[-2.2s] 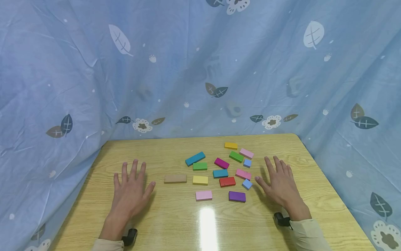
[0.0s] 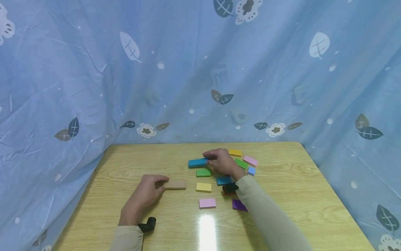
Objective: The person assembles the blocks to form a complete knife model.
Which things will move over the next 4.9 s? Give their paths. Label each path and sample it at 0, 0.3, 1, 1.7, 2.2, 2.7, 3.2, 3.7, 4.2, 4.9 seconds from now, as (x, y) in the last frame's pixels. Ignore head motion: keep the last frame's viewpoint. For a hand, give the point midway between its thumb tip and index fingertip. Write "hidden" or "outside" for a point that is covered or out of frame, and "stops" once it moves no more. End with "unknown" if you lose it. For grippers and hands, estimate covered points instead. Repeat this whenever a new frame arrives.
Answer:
long natural wood block: (175, 185) (156, 179) (155, 182) (175, 187) stops
long blue block: (199, 163) (190, 167) (187, 185) (202, 186) (200, 187) stops
pale yellow block: (204, 188) (204, 188) hidden hidden hidden hidden hidden (226, 192) (226, 192) (220, 188)
red block: (228, 191) (228, 191) (228, 191) (243, 190) (243, 190) (243, 190) (243, 190) (243, 190) (243, 190) hidden
short blue block: (224, 181) (224, 181) (224, 181) (234, 179) (234, 179) (234, 179) (234, 179) (236, 177) stops
left hand: (166, 185) (148, 180) (147, 184) (167, 189) stops
right hand: (205, 160) (197, 166) (194, 183) (211, 187) (208, 188) (207, 189) (207, 188) (224, 187) (231, 191) (224, 189)

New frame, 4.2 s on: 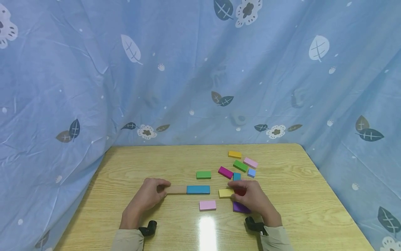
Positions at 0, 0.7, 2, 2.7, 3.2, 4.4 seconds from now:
pale yellow block: (226, 193) (220, 189) stops
red block: (241, 192) hidden hidden (244, 197) (240, 194) (233, 189)
right hand: (231, 193) (224, 190) (224, 190) (249, 196) (245, 194) (237, 190)

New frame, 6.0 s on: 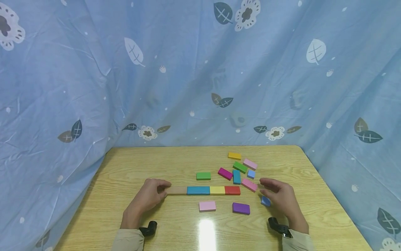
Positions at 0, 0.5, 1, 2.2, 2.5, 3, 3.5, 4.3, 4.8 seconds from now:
right hand: (262, 186) (255, 186) (258, 186) (252, 190) (252, 191) (252, 191) (252, 191) (256, 190) (256, 187)

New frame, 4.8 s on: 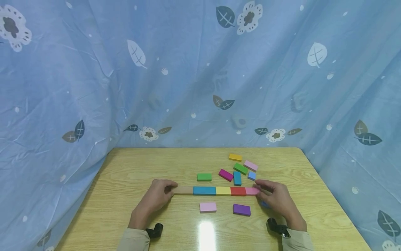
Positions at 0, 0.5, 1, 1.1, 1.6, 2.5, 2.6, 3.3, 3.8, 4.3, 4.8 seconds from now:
light pink block: (208, 207) (208, 207) (208, 207) (208, 207) (209, 207) (227, 204) (227, 204) (226, 200) stops
right hand: (257, 189) (240, 189) (217, 204) (215, 205) (213, 209) (232, 205) (232, 205) (227, 203) (227, 201) (233, 200) (262, 206)

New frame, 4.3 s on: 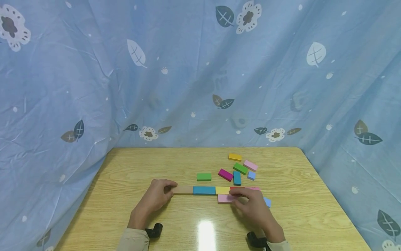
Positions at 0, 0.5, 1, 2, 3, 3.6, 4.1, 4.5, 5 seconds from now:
purple block: (260, 213) (260, 213) (260, 213) (259, 213) (225, 197) (210, 197) stops
right hand: (232, 199) (262, 206) (272, 215) (265, 215) (232, 197) (215, 197) (214, 199) stops

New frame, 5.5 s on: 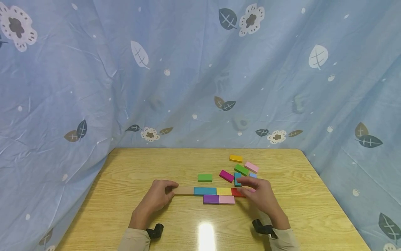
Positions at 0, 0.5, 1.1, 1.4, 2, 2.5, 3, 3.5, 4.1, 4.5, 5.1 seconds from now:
light pink block: (252, 167) (252, 167) (252, 167) (251, 167) (252, 167) (253, 167) (264, 170) (270, 188) (239, 201) (223, 208) (212, 216)
right hand: (239, 186) (264, 173) (261, 166) (259, 165) (258, 168) (260, 167) (272, 171) (277, 190) (246, 202) (229, 209) (218, 217)

